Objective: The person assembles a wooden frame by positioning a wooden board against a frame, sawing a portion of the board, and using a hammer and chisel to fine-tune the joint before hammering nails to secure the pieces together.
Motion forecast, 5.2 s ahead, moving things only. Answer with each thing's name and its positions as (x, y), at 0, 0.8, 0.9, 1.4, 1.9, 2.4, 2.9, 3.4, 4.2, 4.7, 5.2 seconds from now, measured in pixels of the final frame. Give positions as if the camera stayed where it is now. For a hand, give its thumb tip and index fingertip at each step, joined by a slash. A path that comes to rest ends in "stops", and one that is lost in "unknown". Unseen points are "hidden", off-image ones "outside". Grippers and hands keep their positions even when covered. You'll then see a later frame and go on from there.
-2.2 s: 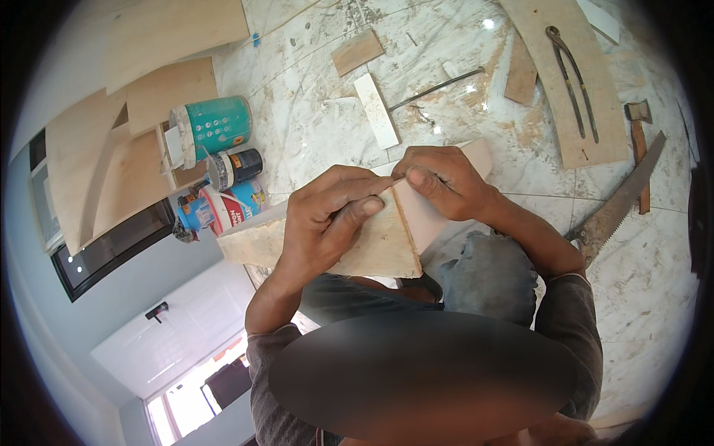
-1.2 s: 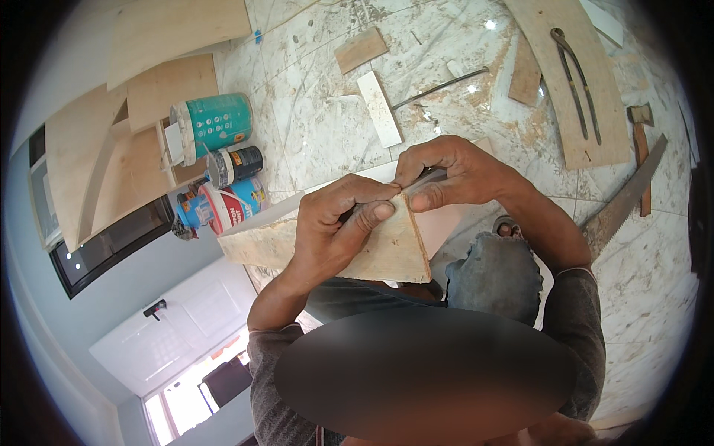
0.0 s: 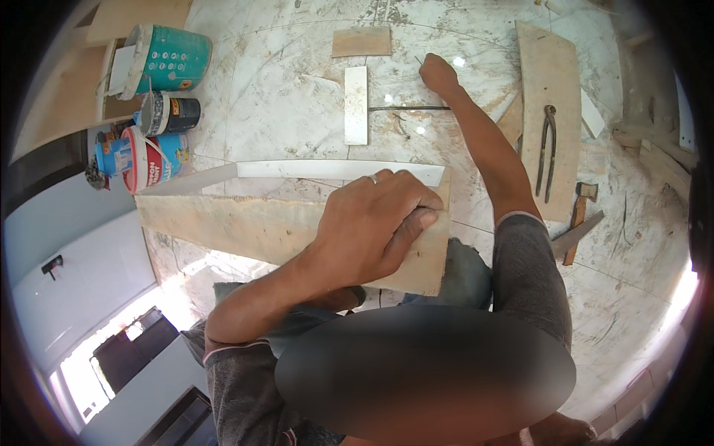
long wooden frame with plywood board: (296, 226) (261, 229) (259, 229) (278, 254) (290, 257) (290, 259) (285, 253) (267, 249) (255, 229) (264, 229) (266, 237)
hatchet with wooden handle: (580, 210) (580, 210) (580, 210) (580, 210) (584, 204) (578, 203) (599, 198) (622, 269) (515, 348) (501, 291) (576, 297)
small nail: (419, 60) (435, 260) (428, 261) (429, 245) (431, 246) (421, 238) (426, 241) (422, 244) (426, 247) hidden hidden
left hand: (426, 217)/(425, 208) (431, 219)/(442, 199) (430, 224)/(440, 201) (421, 234)/(423, 218) (425, 234)/(426, 225) (419, 236)/(419, 226) (416, 232)/(425, 223) (424, 232)/(429, 222) (438, 233)/(441, 210) (437, 229)/(443, 213) (434, 232)/(435, 216)
right hand: (427, 64)/(429, 66) (465, 236)/(465, 215) (460, 235)/(460, 214) (448, 228)/(453, 196) (581, 211)/(585, 197) (571, 220)/(587, 212) (588, 197)/(588, 201) (573, 279)/(621, 241) (519, 334)/(537, 310) (517, 312)/(535, 268) (534, 322)/(579, 266)

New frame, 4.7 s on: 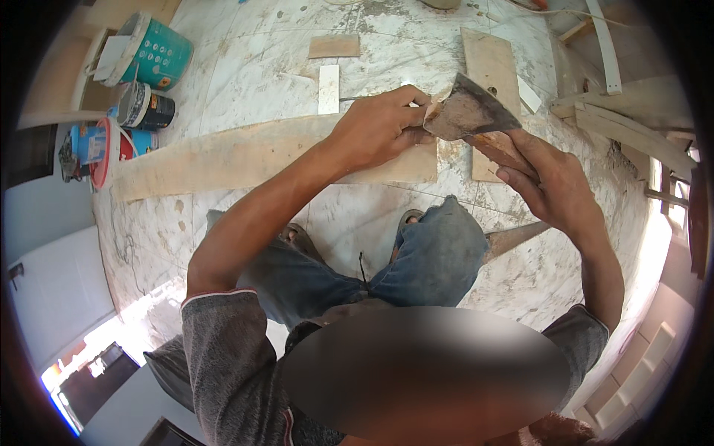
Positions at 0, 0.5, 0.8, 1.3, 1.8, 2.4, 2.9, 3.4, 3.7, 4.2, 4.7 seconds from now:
long wooden frame with plywood board: (271, 151) (279, 145) (278, 145) (268, 150) (268, 153) (283, 155) (275, 152) (323, 163) (340, 163) (286, 150) (244, 157)
hatchet with wooden handle: (489, 134) (539, 133) (492, 135) (505, 121) (492, 133) (506, 127) (494, 135) (472, 125) (469, 129) (509, 117) (485, 100)
left hand: (425, 135)/(427, 124) (423, 135)/(422, 125) (423, 136)/(424, 125) (425, 140)/(427, 131) (420, 141)/(421, 132) (411, 134)/(419, 117) (415, 128)/(408, 123) (407, 133)/(405, 128) (403, 131)/(401, 126) (413, 123)/(405, 123) (423, 134)/(426, 109)
right hand: (507, 176)/(505, 124) (523, 183)/(537, 133) (510, 180)/(512, 126) (524, 174)/(531, 113) (507, 179)/(508, 127) (516, 175)/(523, 138) (509, 173)/(513, 132) (469, 162)/(471, 140) (463, 164)/(466, 142) (515, 155)/(517, 118) (504, 142)/(499, 105)

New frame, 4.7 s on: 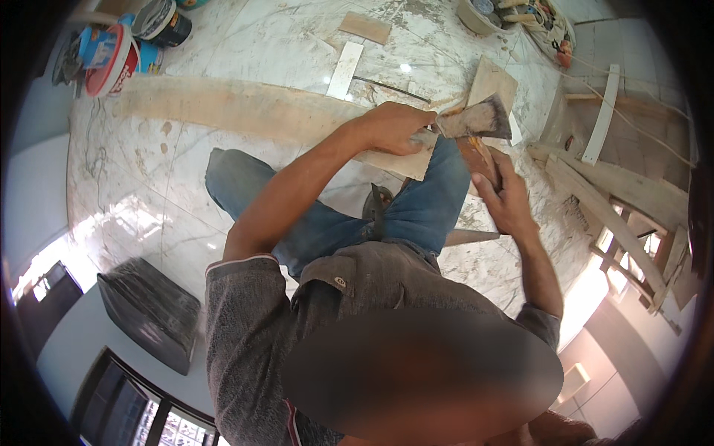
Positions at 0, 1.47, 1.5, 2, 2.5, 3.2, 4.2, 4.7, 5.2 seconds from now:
long wooden frame with plywood board: (273, 111) (278, 110) (277, 111) (275, 112) (278, 113) (293, 112) (287, 113) stops
hatchet with wooden handle: (477, 143) (475, 162) (478, 162) (506, 183) (473, 161) (483, 175) (466, 169) (466, 163) (513, 188)
right hand: (478, 176)/(485, 149) (485, 194)/(494, 163) (487, 195)/(496, 163) (487, 201)/(496, 166) (480, 194)/(487, 166) (484, 200)/(491, 166) (479, 200)/(487, 168) (479, 197)/(486, 166) (488, 204)/(499, 169)

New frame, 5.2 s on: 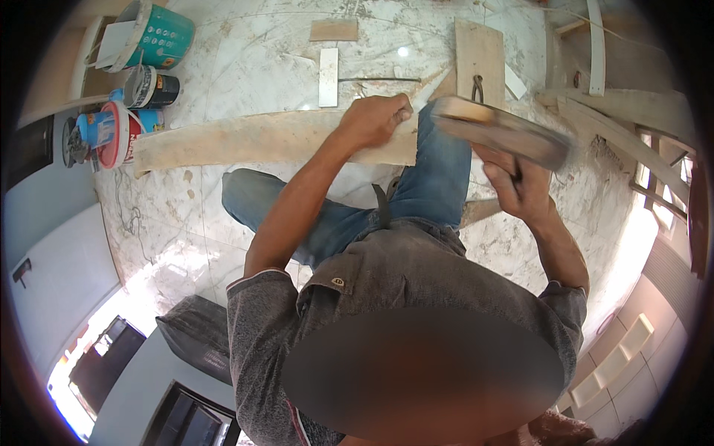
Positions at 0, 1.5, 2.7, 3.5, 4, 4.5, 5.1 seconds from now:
long wooden frame with plywood board: (273, 137) (278, 134) (276, 132) (275, 135) (276, 135) (275, 135) (335, 138)
hatchet with wooden handle: (502, 145) (482, 159) (446, 148) (445, 140) (448, 145) (475, 121) (489, 179)
left hand: (407, 115)/(401, 113) (408, 118)/(404, 115) (401, 124)/(405, 115) (397, 122)/(406, 115) (398, 120)/(407, 114) (408, 119)/(405, 116) (405, 136)/(405, 133)
right hand: (481, 169)/(481, 129) (477, 174)/(476, 136) (468, 169)/(462, 139) (472, 163)/(463, 132) (471, 167)/(463, 136) (481, 150)/(487, 123) (490, 173)/(486, 176)

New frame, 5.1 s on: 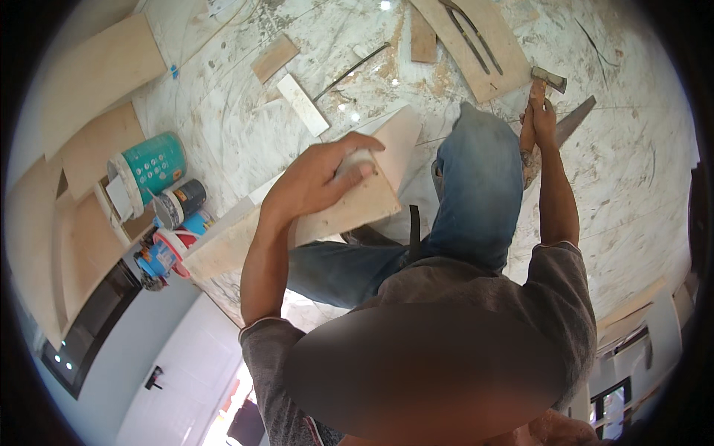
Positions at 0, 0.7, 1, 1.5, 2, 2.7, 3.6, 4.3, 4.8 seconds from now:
long wooden frame with plywood board: (290, 229) (257, 212) (272, 199) (248, 202) (250, 191) (233, 212) (185, 219) (185, 214) (183, 222)
hatchet with wooden handle: (537, 103) hidden hidden hidden (515, 118) stops
metal pincers: (472, 36) (472, 36) (472, 36) (472, 36) (472, 36) (472, 36) (472, 36) (498, 41) (535, 91)
left hand: (369, 167)/(374, 152) (378, 142)/(347, 120) (168, 205)/(151, 214) (183, 257)/(185, 234) (213, 278)/(216, 267) (233, 350)/(231, 344) (247, 300)/(242, 285) (240, 289)/(235, 273) (240, 290)/(234, 273)
right hand: (533, 97)/(531, 102) (403, 139)/(383, 79) (379, 150)/(367, 109) (356, 68)/(366, 62) outside outside outside (507, 53)/(512, 57) (558, 95)/(553, 80)

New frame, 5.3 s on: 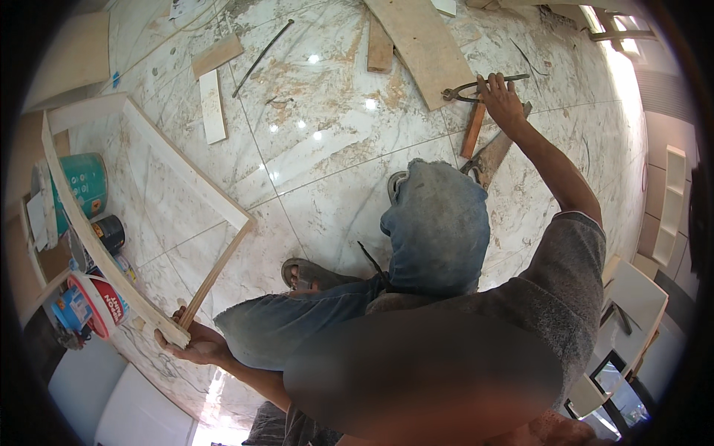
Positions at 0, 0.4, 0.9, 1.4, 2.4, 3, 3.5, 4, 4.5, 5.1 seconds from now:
long wooden frame with plywood board: (98, 254) (98, 255) (95, 248) (93, 237) (99, 234) (133, 242) (113, 232) (123, 246) stops
metal pincers: (474, 90) (469, 89) (478, 82) (471, 77) (389, 155) (372, 176) stops
small nail: (444, 96) (440, 93) (443, 93) (437, 95) (368, 126) hidden hidden hidden hidden hidden
left hand: (167, 349)/(154, 326) (168, 350)/(155, 326) (167, 350)/(154, 326) (165, 348)/(153, 326) (178, 357)/(165, 333) (217, 306)/(182, 291) (220, 285)/(183, 273) (212, 283)/(191, 280) (211, 286)/(185, 285) (212, 294)/(186, 291)
right hand: (489, 96)/(482, 74) (485, 93)/(480, 78) (491, 95)/(488, 82) (488, 96)/(480, 83) (418, 177)/(403, 167) (377, 122)/(379, 116) (194, 245)/(200, 225) (181, 257)/(184, 236) (175, 268)/(180, 248) (176, 276)/(183, 254)

